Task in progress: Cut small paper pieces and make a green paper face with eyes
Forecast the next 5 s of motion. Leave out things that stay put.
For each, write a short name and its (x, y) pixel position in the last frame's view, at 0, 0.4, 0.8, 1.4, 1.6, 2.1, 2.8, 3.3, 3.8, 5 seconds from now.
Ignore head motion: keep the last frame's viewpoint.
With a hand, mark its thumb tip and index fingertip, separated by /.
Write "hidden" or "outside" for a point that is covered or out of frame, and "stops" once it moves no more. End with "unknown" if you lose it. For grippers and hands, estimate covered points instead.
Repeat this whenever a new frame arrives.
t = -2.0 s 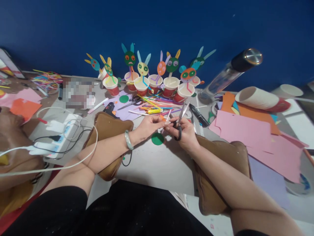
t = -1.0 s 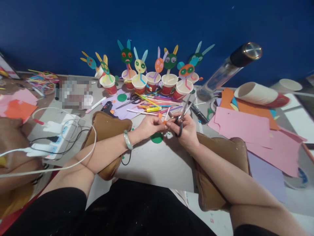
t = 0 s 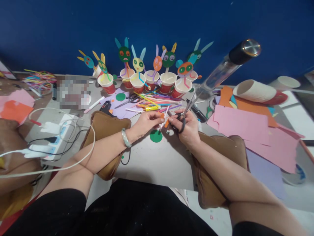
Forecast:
black-handled scissors: (184, 115) (183, 116) (182, 117) (181, 113) (170, 117) (143, 110) (140, 111) (169, 107) (175, 111) (179, 113)
small orange paper piece: (162, 116) (159, 115) (160, 116) (154, 113) (173, 149) (166, 162) (167, 159) (170, 138) (161, 122) (160, 112)
orange paper scrap: (167, 123) (165, 122) (166, 119) (164, 121) (156, 118) (135, 118) (136, 119) (137, 118) (137, 118) hidden
left hand: (169, 120)/(162, 122) (171, 123)/(164, 127) (170, 122)/(161, 126) (167, 118)/(161, 123) (172, 152)/(171, 151) (162, 167)/(162, 166) (163, 163)/(163, 162) (172, 143)/(166, 144) (167, 126)/(161, 129) (164, 111)/(157, 115)
right hand: (168, 119)/(176, 113) (167, 119)/(175, 113) (168, 119)/(174, 114) (165, 119)/(175, 113) (157, 121)/(164, 114) (136, 116)/(139, 110) (139, 115)/(138, 111) (154, 114)/(160, 108) (160, 121)/(166, 111) (166, 116)/(168, 111)

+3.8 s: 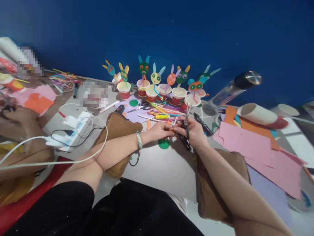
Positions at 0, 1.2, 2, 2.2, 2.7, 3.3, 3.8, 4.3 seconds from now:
black-handled scissors: (186, 121) (191, 124) (179, 133) (179, 133) (178, 133) (180, 132) (181, 134) (184, 134)
small orange paper piece: (172, 130) (173, 120) (168, 112) (168, 113) (168, 112) (173, 115) (172, 116) (173, 119)
left hand: (177, 134)/(172, 137) (177, 120)/(170, 123) (167, 109)/(164, 113) (167, 109)/(164, 113) (167, 109)/(164, 113) (175, 112)/(168, 119) (172, 114)/(169, 118) (172, 117)/(170, 122)
right hand: (172, 129)/(178, 120) (179, 124)/(179, 121) (178, 142)/(166, 138) (178, 142)/(166, 138) (176, 142)/(166, 138) (180, 140)/(168, 137) (183, 142)/(171, 140) (188, 142)/(173, 143)

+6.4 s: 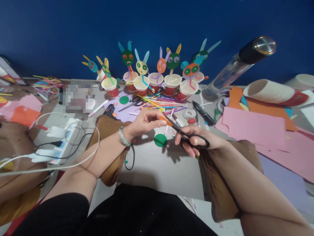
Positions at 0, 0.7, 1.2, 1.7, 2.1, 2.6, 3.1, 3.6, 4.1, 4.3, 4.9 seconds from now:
black-handled scissors: (181, 132) (181, 133) (181, 134) (190, 118) (186, 121) (183, 116) (183, 117) (180, 119) (168, 138) (168, 154) (163, 161)
small orange paper piece: (168, 122) (168, 123) (170, 125) (173, 125) (169, 126) (161, 120) (153, 120) (147, 120) (147, 121) (147, 121) hidden
left hand: (170, 124)/(165, 125) (169, 124)/(160, 126) (170, 126)/(163, 127) (174, 127)/(169, 128) (169, 124)/(165, 126) (163, 121)/(159, 123) (148, 123)/(146, 121) (141, 120)/(146, 119) (145, 120)/(148, 118) (143, 122)/(149, 122) (142, 120)/(146, 119)
right hand: (191, 140)/(176, 144) (187, 141)/(176, 144) (187, 141)/(176, 144) (171, 129)/(179, 116) (169, 128)/(176, 118) (167, 124)/(174, 117) (168, 122)/(175, 116) (166, 124)/(172, 118) (173, 142)/(168, 136) (179, 160)/(173, 154) (177, 165)/(169, 160)

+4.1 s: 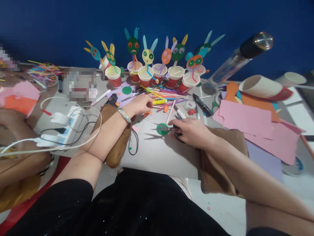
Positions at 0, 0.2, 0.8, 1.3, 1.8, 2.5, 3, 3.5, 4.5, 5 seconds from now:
black-handled scissors: (171, 127) (170, 142) (164, 148) (166, 148) (166, 148) stops
small lilac paper piece: hidden hidden hidden hidden (160, 111) (167, 117) (167, 98) (174, 110) (173, 109) (171, 108)
left hand: (148, 110)/(151, 109) (147, 112)/(152, 112) (146, 110)/(149, 110) (150, 114)/(152, 115) (158, 115)/(160, 114) (166, 120)/(165, 117) (166, 99)/(164, 98) (172, 110)/(173, 110) (172, 108)/(168, 110) (171, 106)/(166, 110)
right hand: (175, 130)/(170, 125) (180, 147)/(175, 141) (178, 151)/(170, 147) (177, 152)/(171, 148) (176, 153)/(172, 149) (166, 121)/(168, 119) (172, 105)/(175, 109) (176, 105)/(178, 112) (173, 108)/(175, 112) (184, 99)/(179, 102)

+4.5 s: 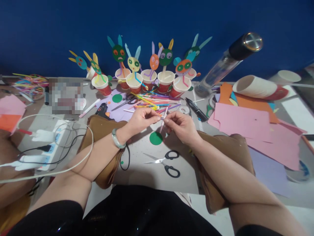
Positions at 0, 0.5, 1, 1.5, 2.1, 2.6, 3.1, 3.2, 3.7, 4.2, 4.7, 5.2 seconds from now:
black-handled scissors: (162, 161) (162, 161) (162, 161) (162, 161) (162, 161) (162, 161) (162, 161) (163, 161) (165, 160) (182, 136) (180, 107) (179, 112)
small lilac paper piece: (162, 119) (161, 117) (157, 113) (161, 119) (163, 116) (161, 117) (157, 113) (157, 114) (157, 114) (154, 108) (159, 114) (163, 118)
left hand: (161, 118)/(158, 120) (160, 116)/(156, 120) (159, 109)/(153, 117) (165, 117)/(158, 121) (166, 117)/(157, 126) (165, 117)/(160, 119) (162, 113)/(154, 115) (161, 113)/(153, 114) (156, 110)/(150, 111) (152, 105)/(147, 108) (160, 119)/(160, 121) (163, 117)/(160, 121)
right hand: (161, 119)/(165, 122) (173, 108)/(169, 111) (163, 115)/(167, 121) (160, 120)/(164, 124) (166, 114)/(169, 120) (161, 118)/(165, 122) (168, 150)/(171, 148) (175, 162)/(175, 155) (177, 161)/(173, 157) (189, 142)/(193, 141) (166, 113)/(165, 118) (164, 119)/(168, 122)

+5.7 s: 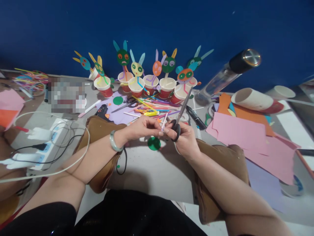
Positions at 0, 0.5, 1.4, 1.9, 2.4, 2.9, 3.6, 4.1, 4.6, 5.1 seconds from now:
black-handled scissors: (177, 123) (162, 130) (158, 131) (158, 131) (158, 130) (160, 131) stops
small lilac paper piece: (162, 130) (150, 105) (147, 102) (147, 102) (148, 103) (152, 108) stops
left hand: (168, 134)/(160, 133) (150, 104)/(147, 108) (147, 102)/(145, 105) (146, 101)/(145, 105) (150, 103)/(147, 108) (155, 109)/(151, 114) stops
right hand: (163, 129)/(167, 130) (163, 144)/(162, 145) (162, 143)/(161, 148) (161, 144)/(161, 149) (162, 144)/(161, 149) (168, 144)/(163, 149) (168, 144)/(165, 151) (168, 145)/(164, 151) (171, 145)/(165, 152) (168, 142)/(165, 151)

